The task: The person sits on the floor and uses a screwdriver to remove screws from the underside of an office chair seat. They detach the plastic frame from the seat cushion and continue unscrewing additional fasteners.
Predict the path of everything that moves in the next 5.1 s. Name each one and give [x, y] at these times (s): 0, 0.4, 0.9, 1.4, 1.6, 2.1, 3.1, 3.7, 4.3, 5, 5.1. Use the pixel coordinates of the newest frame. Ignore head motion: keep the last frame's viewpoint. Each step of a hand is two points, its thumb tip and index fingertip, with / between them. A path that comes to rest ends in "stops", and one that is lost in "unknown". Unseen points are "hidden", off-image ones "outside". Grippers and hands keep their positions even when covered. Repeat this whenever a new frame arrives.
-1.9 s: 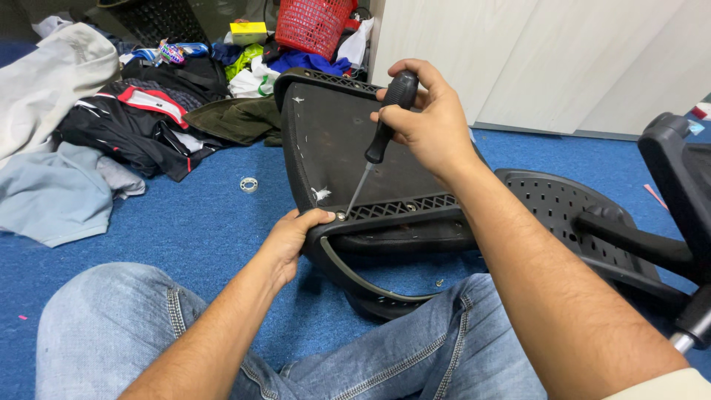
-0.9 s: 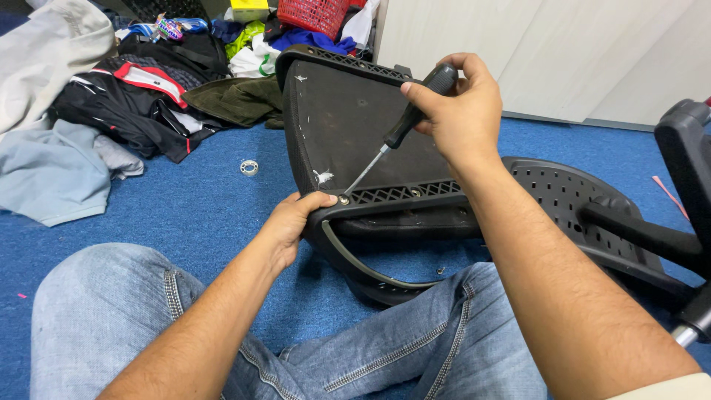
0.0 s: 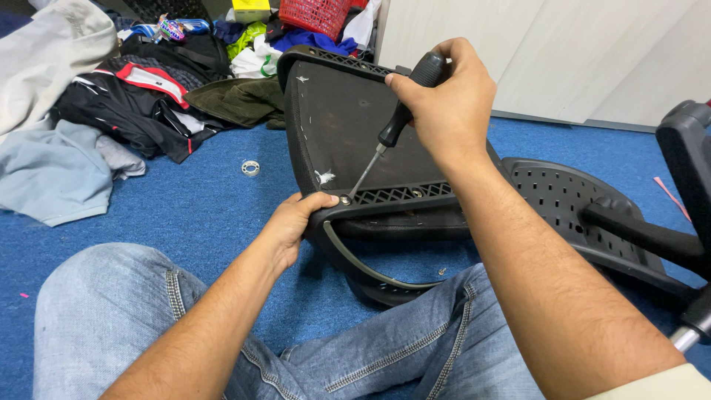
black-handled screwdriver: [392, 131] [392, 129] [388, 126] [381, 122] [373, 124] [383, 124] [373, 123] [368, 128] [374, 130] stops
right hand: [392, 76]/[427, 62] [391, 74]/[426, 60] [388, 71]/[424, 57] [377, 77]/[391, 43] [376, 83]/[377, 38] [382, 68]/[405, 45] [370, 82]/[382, 42] [358, 91]/[375, 49] [380, 88]/[383, 46] [386, 80]/[388, 43] [378, 74]/[393, 56]

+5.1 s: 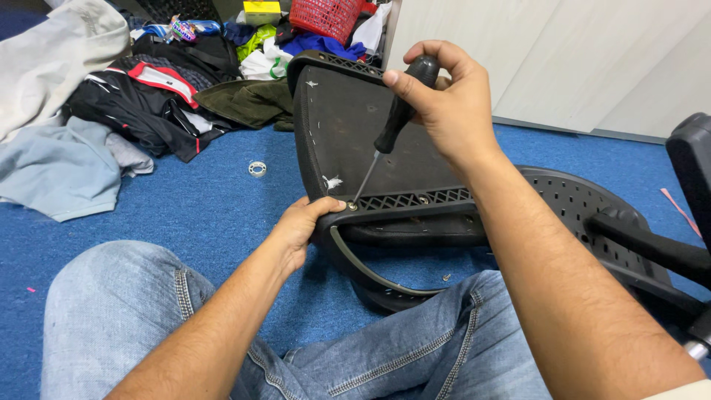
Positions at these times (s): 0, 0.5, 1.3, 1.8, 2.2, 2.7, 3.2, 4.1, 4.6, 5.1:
right hand: [390, 79]/[405, 61] [399, 81]/[400, 50] [426, 87]/[434, 67] [406, 84]/[434, 75] [406, 90]/[419, 72] [407, 97]/[404, 62] [416, 93]/[420, 67] [400, 93]/[406, 65] [404, 106]/[399, 71] [408, 143]/[422, 103]

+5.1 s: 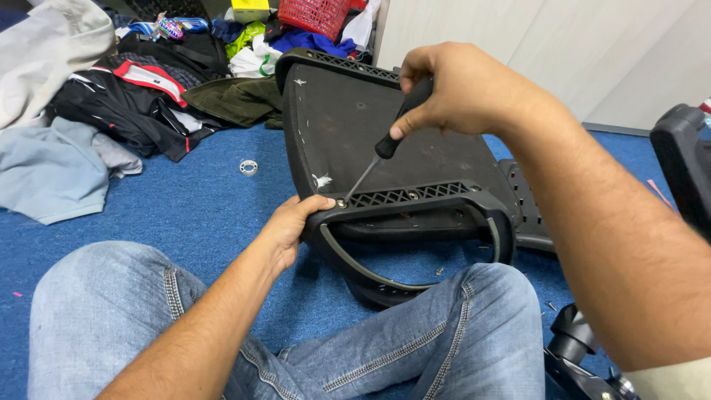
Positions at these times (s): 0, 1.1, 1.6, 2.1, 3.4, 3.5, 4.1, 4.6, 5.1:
right hand: [402, 137]/[415, 97] [410, 127]/[415, 114] [410, 135]/[406, 118] [398, 127]/[391, 113] [392, 132]/[387, 99] [407, 129]/[427, 117] [400, 139]/[377, 123] [387, 127]/[379, 92] [398, 140]/[394, 121]

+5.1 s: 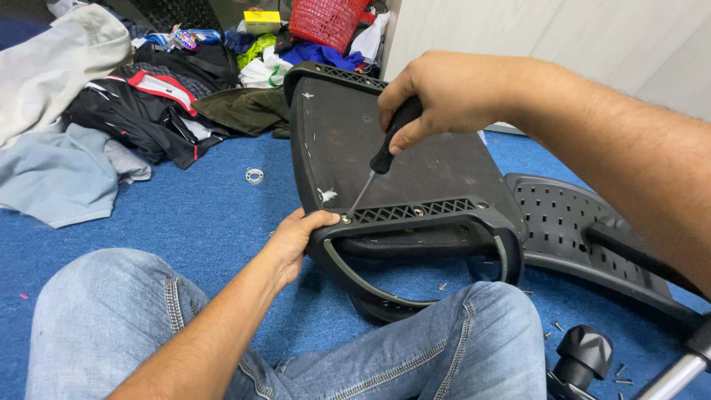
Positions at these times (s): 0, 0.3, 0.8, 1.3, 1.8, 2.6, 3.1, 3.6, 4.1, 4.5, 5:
black-handled screwdriver: [384, 157] [381, 158] [385, 154] [386, 159] [399, 163] [396, 158] [395, 160] [396, 161] [389, 159] [391, 158] [390, 168]
right hand: [397, 155]/[393, 136] [385, 151]/[362, 110] [381, 125]/[419, 130] [417, 155]/[383, 131] [402, 138]/[434, 146] [403, 129]/[428, 141] [401, 132]/[426, 142] [403, 137]/[418, 145] [409, 161]/[390, 149] [395, 133]/[398, 115] [427, 168]/[403, 164]

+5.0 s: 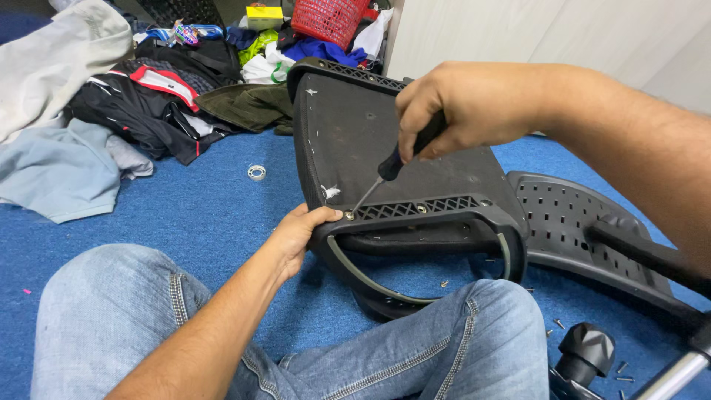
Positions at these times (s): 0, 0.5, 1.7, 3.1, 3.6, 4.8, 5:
black-handled screwdriver: [394, 163] [436, 217] [375, 296] [405, 238] [389, 220] [426, 244] [425, 222]
black office chair seat with armrests: [402, 176] [402, 173] [401, 182] [399, 181] [403, 178] [413, 153] [415, 153]
left hand: [337, 213]/[340, 209] [334, 204]/[340, 209] [325, 188]/[336, 213] [333, 255]/[316, 225] [319, 228]/[325, 235] [345, 182]/[341, 158] [344, 180]/[343, 151]
right hand: [431, 164]/[408, 160] [466, 215]/[463, 224] [351, 299]/[352, 300] [389, 251]/[400, 243] [380, 238]/[370, 201] [436, 212]/[406, 219] [440, 197]/[409, 187]

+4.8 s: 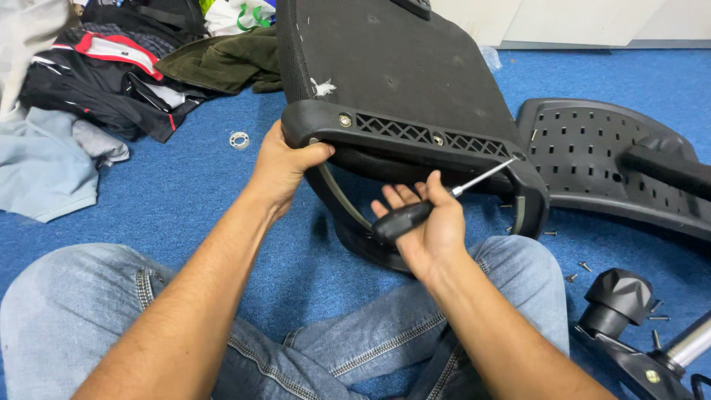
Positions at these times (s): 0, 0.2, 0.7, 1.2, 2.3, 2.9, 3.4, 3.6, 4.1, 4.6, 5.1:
black-handled screwdriver: [431, 206] [428, 182] [437, 173] [411, 185] [362, 164] [365, 56] [405, 57] [419, 13] [380, 71] [240, 106] [235, 104]
black office chair seat with armrests: [405, 102] [408, 102] [416, 82] [391, 98] [379, 117] [366, 110] [377, 92] [377, 91] [350, 102] [361, 111] [357, 111]
left hand: [330, 149]/[322, 121] [328, 146]/[323, 112] [345, 133]/[309, 144] [335, 113]/[347, 130] [295, 142]/[308, 150] [306, 145]/[312, 154] [324, 116]/[319, 126] [326, 108]/[321, 123] [265, 127]/[271, 144] [264, 128]/[270, 156] [264, 129]/[270, 157]
right hand: [439, 170]/[407, 179] [443, 151]/[406, 143] [454, 144]/[426, 147] [417, 153]/[393, 159] [405, 202]/[365, 145] [420, 15]/[394, 20] outside/[454, 24] outside outside [237, 134]/[255, 113] [240, 136]/[253, 113]

